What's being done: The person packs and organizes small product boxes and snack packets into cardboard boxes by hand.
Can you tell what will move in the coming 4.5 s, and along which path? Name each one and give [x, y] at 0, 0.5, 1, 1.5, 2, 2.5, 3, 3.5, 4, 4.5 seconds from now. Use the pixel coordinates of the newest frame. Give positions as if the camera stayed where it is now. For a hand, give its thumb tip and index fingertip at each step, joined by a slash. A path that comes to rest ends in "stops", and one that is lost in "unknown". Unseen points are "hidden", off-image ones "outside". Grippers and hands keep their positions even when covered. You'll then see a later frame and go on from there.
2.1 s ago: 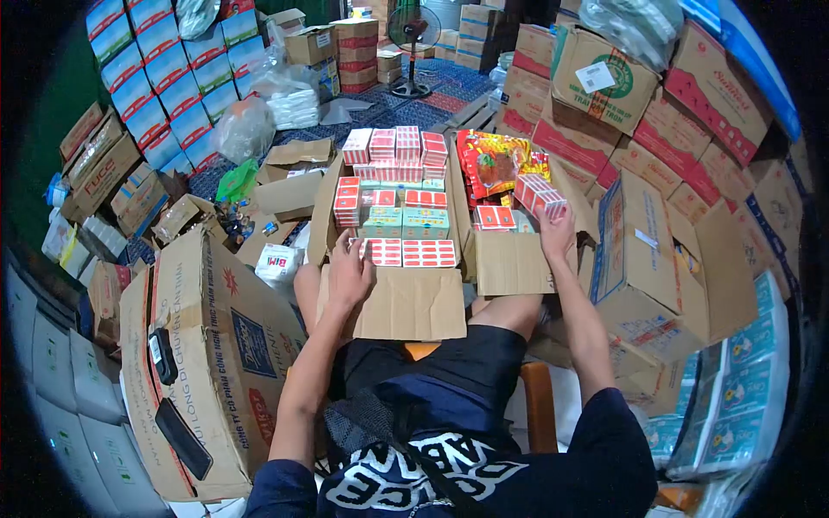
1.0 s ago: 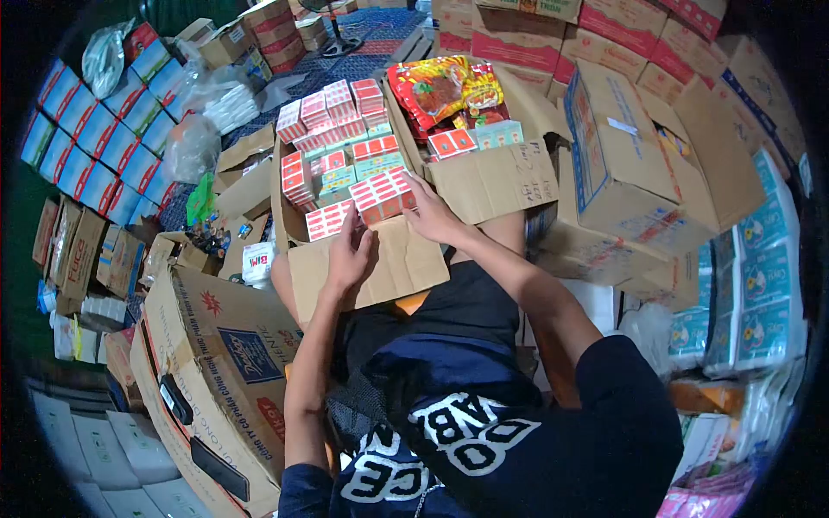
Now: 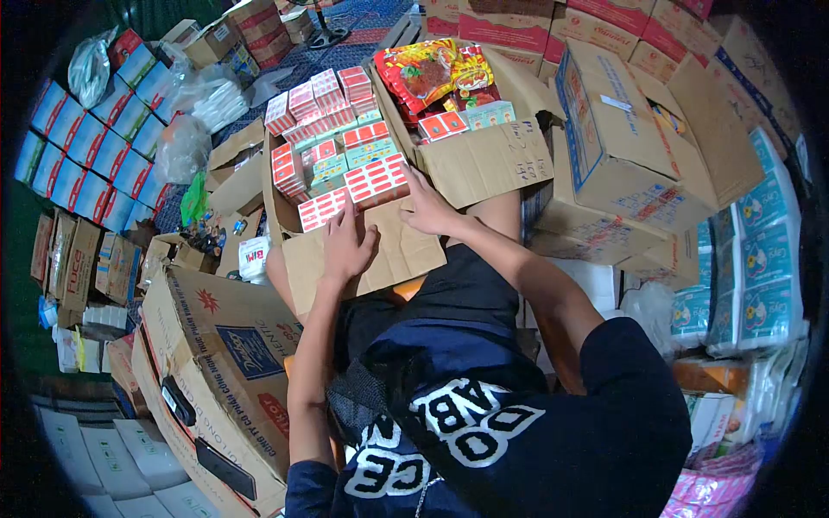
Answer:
red-and-white shrink-wrapped pack of small boxes: [378, 181] [366, 167] stops
pale green shrink-wrapped pack: [491, 115] [491, 115] [483, 119] [495, 123] [496, 122] [485, 101] [435, 92] [357, 151] [321, 188] [310, 197]
left hand: [373, 228]/[347, 192] [185, 174]/[131, 141] [140, 118]/[97, 92] [134, 102]/[97, 79] [143, 99]/[107, 74] [133, 118]/[94, 93] [138, 133]/[92, 110] [255, 124]/[218, 104] [306, 180]/[293, 184] [291, 196]/[290, 209]
right hand: [404, 210]/[407, 161] [436, 118]/[436, 110] [490, 116]/[483, 107] [502, 153]/[496, 146] [497, 154]/[496, 145] [496, 85]/[485, 94] [440, 85]/[433, 86] [357, 143]/[353, 131] [355, 155]/[338, 151] [446, 97]/[448, 85]

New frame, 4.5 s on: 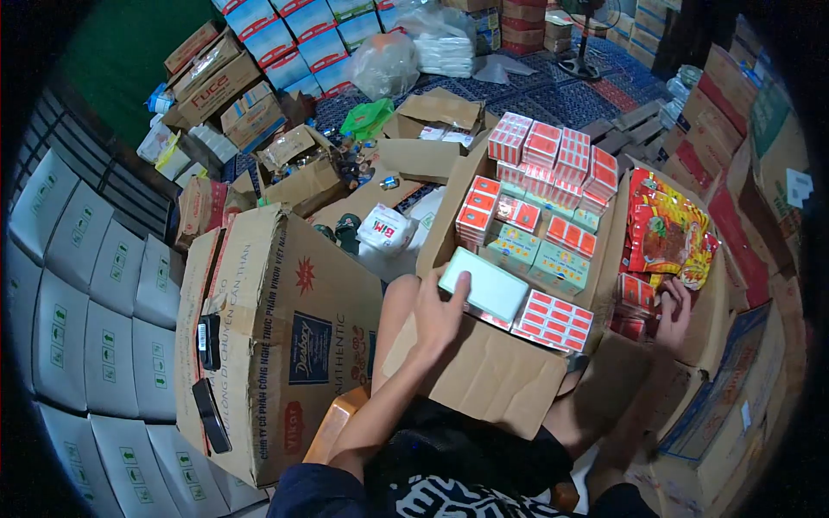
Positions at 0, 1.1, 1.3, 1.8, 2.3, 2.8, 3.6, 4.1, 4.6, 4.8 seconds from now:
red-and-white shrink-wrapped pack of small boxes: [636, 294] [632, 292] [633, 295] [655, 277] [668, 279] [643, 266] [621, 279] [611, 280] [573, 325] [561, 321]
left hand: [467, 277]/[454, 278] [474, 293]/[455, 278] unknown
right hand: [667, 295]/[676, 279] [633, 323]/[646, 276] [630, 319]/[642, 279] [649, 293]/[672, 273] [662, 283]/[684, 270] [640, 280]/[670, 254] [627, 292]/[637, 267] [616, 286]/[629, 259] [557, 350]/[605, 304] [550, 349]/[598, 308]

